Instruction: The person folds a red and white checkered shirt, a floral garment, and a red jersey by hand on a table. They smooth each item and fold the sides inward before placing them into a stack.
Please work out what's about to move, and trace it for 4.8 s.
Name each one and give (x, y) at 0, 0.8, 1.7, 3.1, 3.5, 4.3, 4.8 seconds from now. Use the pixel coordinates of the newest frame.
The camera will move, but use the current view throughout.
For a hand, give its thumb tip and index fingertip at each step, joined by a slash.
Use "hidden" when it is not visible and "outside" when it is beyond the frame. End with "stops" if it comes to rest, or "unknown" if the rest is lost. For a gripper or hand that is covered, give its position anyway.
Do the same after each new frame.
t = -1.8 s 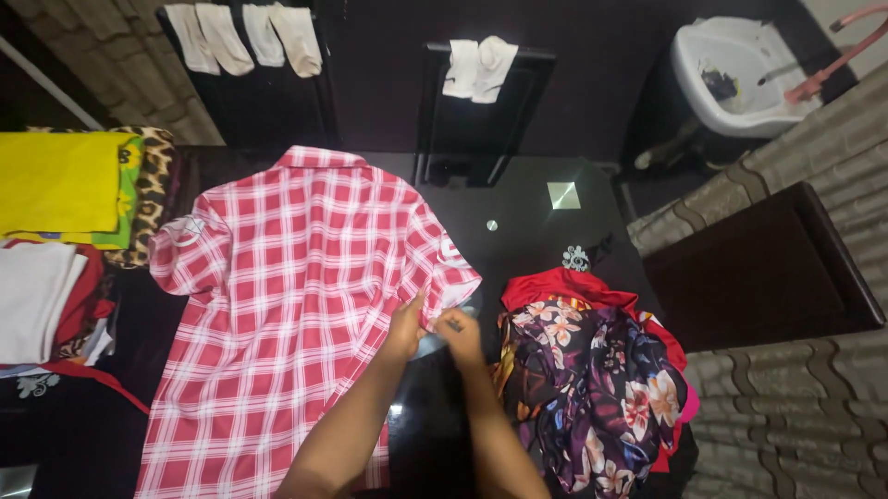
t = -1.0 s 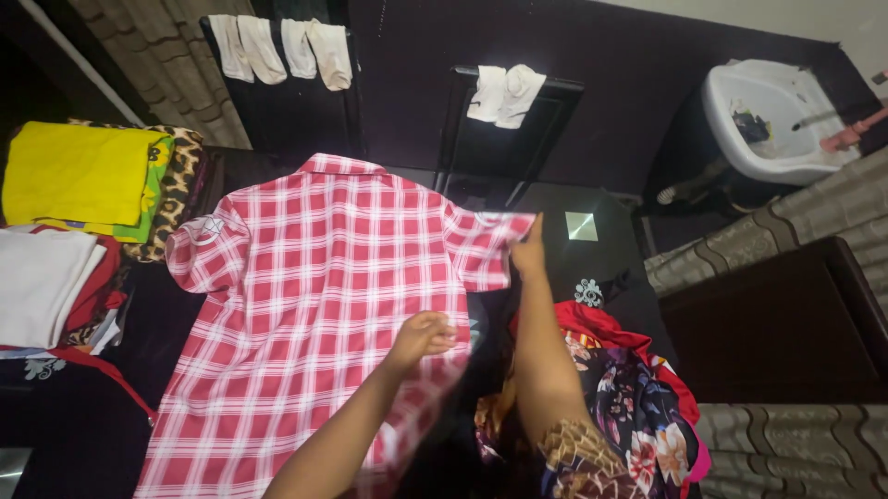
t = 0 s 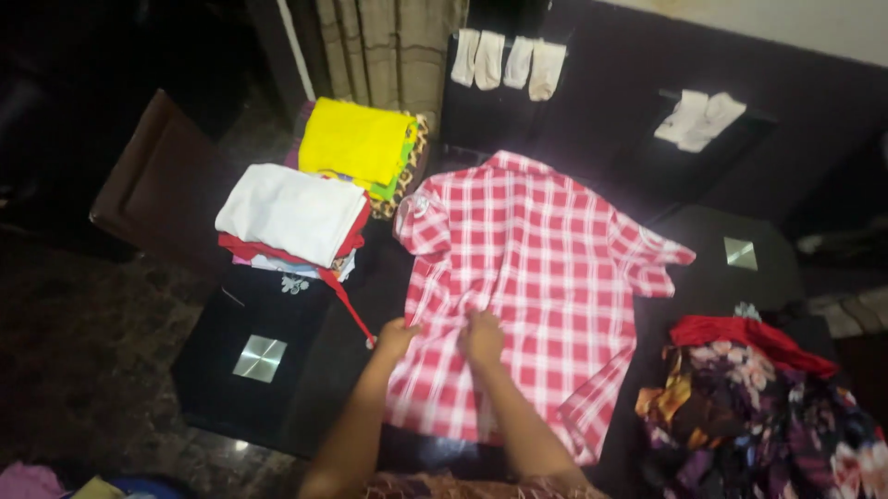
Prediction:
red and white checkered shirt: (513, 294) (565, 279) (574, 273) (560, 293) (554, 291) (570, 278) (540, 282)
left hand: (419, 325)/(409, 330) (431, 292)/(434, 297) (469, 291)/(463, 276) (402, 285)/(401, 286) (425, 308)/(415, 286) (467, 265)/(469, 255) (404, 291)/(408, 285)
right hand: (463, 326)/(466, 314) (515, 331)/(512, 325) (482, 283)/(488, 273) (506, 375)/(509, 368) (513, 396)/(525, 386) (546, 359)/(568, 353) (509, 403)/(504, 382)

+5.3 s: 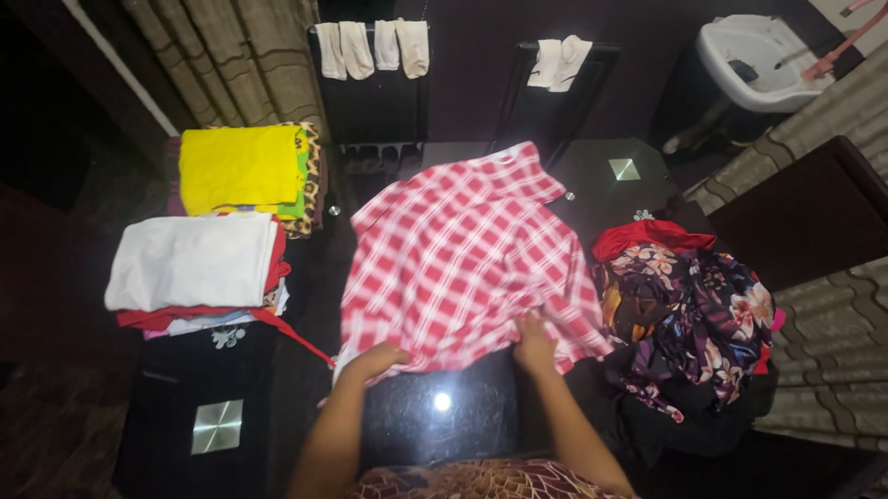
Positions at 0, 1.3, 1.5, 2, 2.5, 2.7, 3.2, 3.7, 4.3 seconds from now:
red and white checkered shirt: (461, 263) (472, 215) (470, 236) (470, 250) (464, 274) (469, 269) (457, 257) (488, 258) (463, 268)
left hand: (408, 356)/(409, 359) (358, 304)/(361, 302) (357, 330)/(349, 321) (345, 360)/(344, 356) (353, 402)/(354, 396) (352, 349)/(345, 357) (358, 321)/(348, 323) (378, 288)/(382, 299) (348, 311)/(338, 315)
right hand: (517, 341)/(514, 316) (577, 276)/(571, 267) (574, 324)/(570, 320) (573, 372)/(573, 365) (590, 393)/(584, 381) (597, 388)/(595, 380) (571, 336)/(570, 331) (589, 270)/(591, 274) (609, 319)/(612, 310)

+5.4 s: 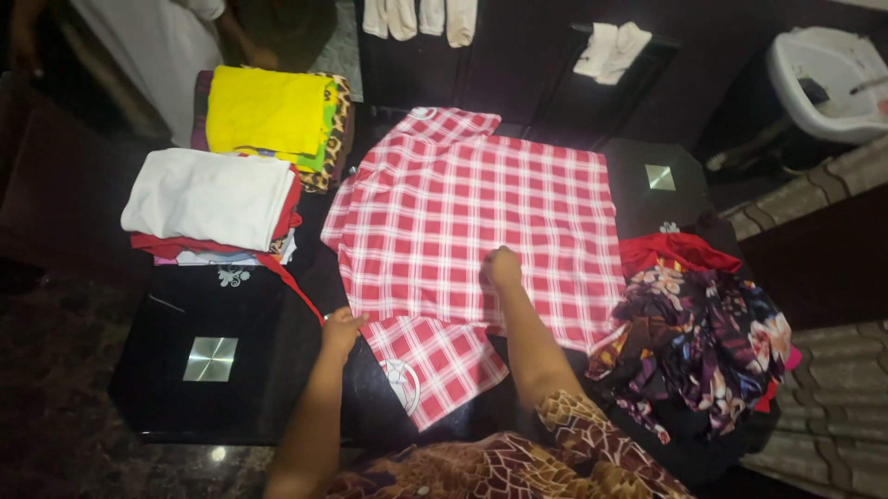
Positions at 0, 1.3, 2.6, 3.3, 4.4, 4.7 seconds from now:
left hand: (368, 316)/(364, 313) (366, 316)/(353, 316) (331, 231)/(339, 223) (332, 242)/(332, 237) (336, 255)/(332, 251) (347, 268)/(343, 265)
right hand: (484, 262)/(487, 262) (483, 266)/(481, 261) (425, 284)/(419, 276) (483, 268)/(482, 267) (502, 317)/(505, 301) (519, 278)/(512, 270)

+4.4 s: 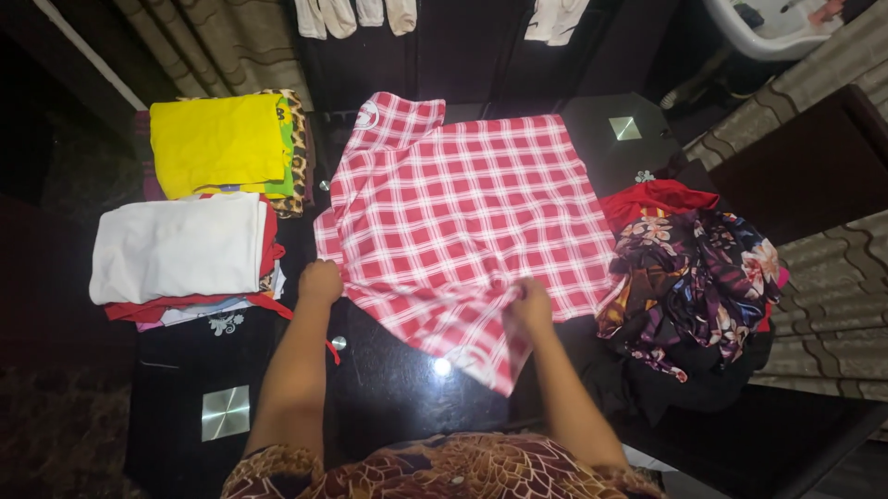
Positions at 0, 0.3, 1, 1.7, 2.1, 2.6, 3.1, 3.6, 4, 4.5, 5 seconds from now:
red and white checkered shirt: (465, 222) (466, 215) (462, 212) (452, 226) (449, 227) (453, 236) (451, 241) (449, 249) (455, 244) (460, 246) (449, 244)
left hand: (334, 275)/(330, 272) (349, 286)/(344, 283) (342, 289)/(339, 288) (328, 295)/(316, 283) (331, 300)/(324, 284) (344, 331)/(346, 313) (351, 340)/(347, 319) (354, 349)/(339, 327) (438, 343)/(428, 319) (501, 338)/(494, 343) (478, 332)/(478, 340)
right hand: (514, 301)/(514, 285) (522, 260)/(514, 253) (497, 253)/(501, 249) (460, 299)/(457, 269) (464, 297)/(460, 266) (504, 321)/(497, 313) (511, 349)/(511, 339) (503, 344)/(510, 341) (499, 345)/(502, 340) (564, 304)/(560, 300) (577, 212)/(575, 205)

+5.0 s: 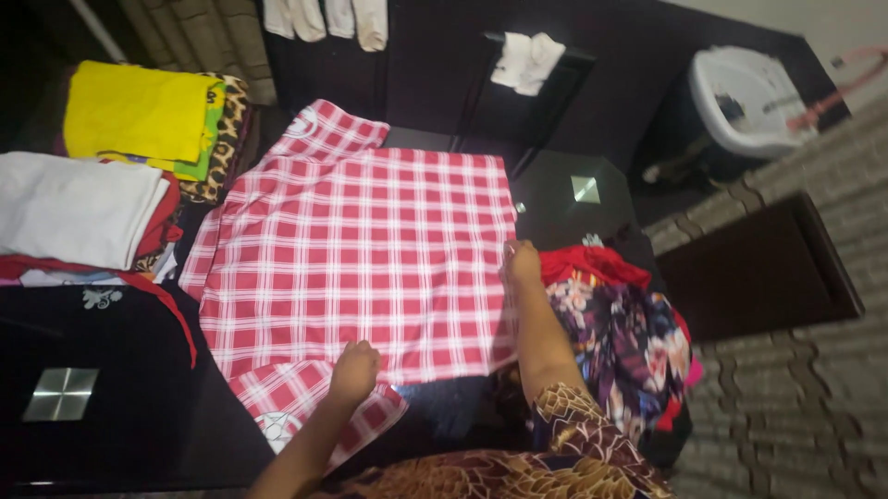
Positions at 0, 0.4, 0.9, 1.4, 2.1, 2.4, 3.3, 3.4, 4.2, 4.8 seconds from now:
red and white checkered shirt: (364, 263) (371, 263) (369, 268) (356, 273) (347, 288) (351, 282) (367, 275) stops
left hand: (376, 359)/(375, 368) (378, 359)/(380, 363) (377, 364)/(377, 368) (374, 379)/(371, 374) (334, 372)/(334, 364) (366, 343)/(349, 317) (377, 323)/(358, 309) (378, 320)/(358, 303) (388, 316)/(363, 289) (315, 345)/(285, 318)
right hand: (509, 252)/(507, 244) (501, 242)/(498, 237) (513, 231)/(516, 229) (497, 290)/(506, 273) (507, 317)/(510, 319) (516, 271)/(520, 264) (512, 264)/(519, 273) (520, 256)/(528, 265) (467, 220)/(475, 199) (468, 340)/(471, 322)

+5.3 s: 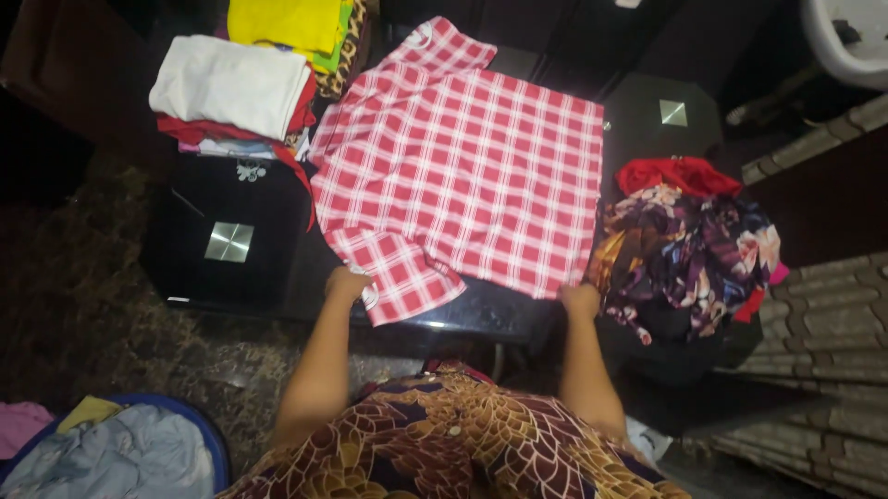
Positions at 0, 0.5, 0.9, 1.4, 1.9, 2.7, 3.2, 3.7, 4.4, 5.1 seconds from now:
red and white checkered shirt: (461, 173) (480, 151) (483, 145) (480, 138) (500, 146) (470, 157) (466, 160) (471, 148) stops
left hand: (372, 277)/(356, 277) (402, 200)/(410, 201) (384, 93)/(408, 104) (348, 160)/(309, 143) (385, 137)/(372, 130) (349, 187)/(331, 185) (355, 178)/(339, 164) (379, 177)/(358, 148) (390, 189)/(393, 165) (375, 162)/(378, 173)
right hand: (563, 285)/(582, 289) (636, 224)/(632, 222) (624, 174)/(625, 169) (601, 209)/(607, 206) (630, 223)/(637, 226) (605, 220)/(612, 229) (591, 224)/(601, 225) (514, 187)/(535, 168) (483, 139)/(476, 135) (479, 169)/(476, 174)

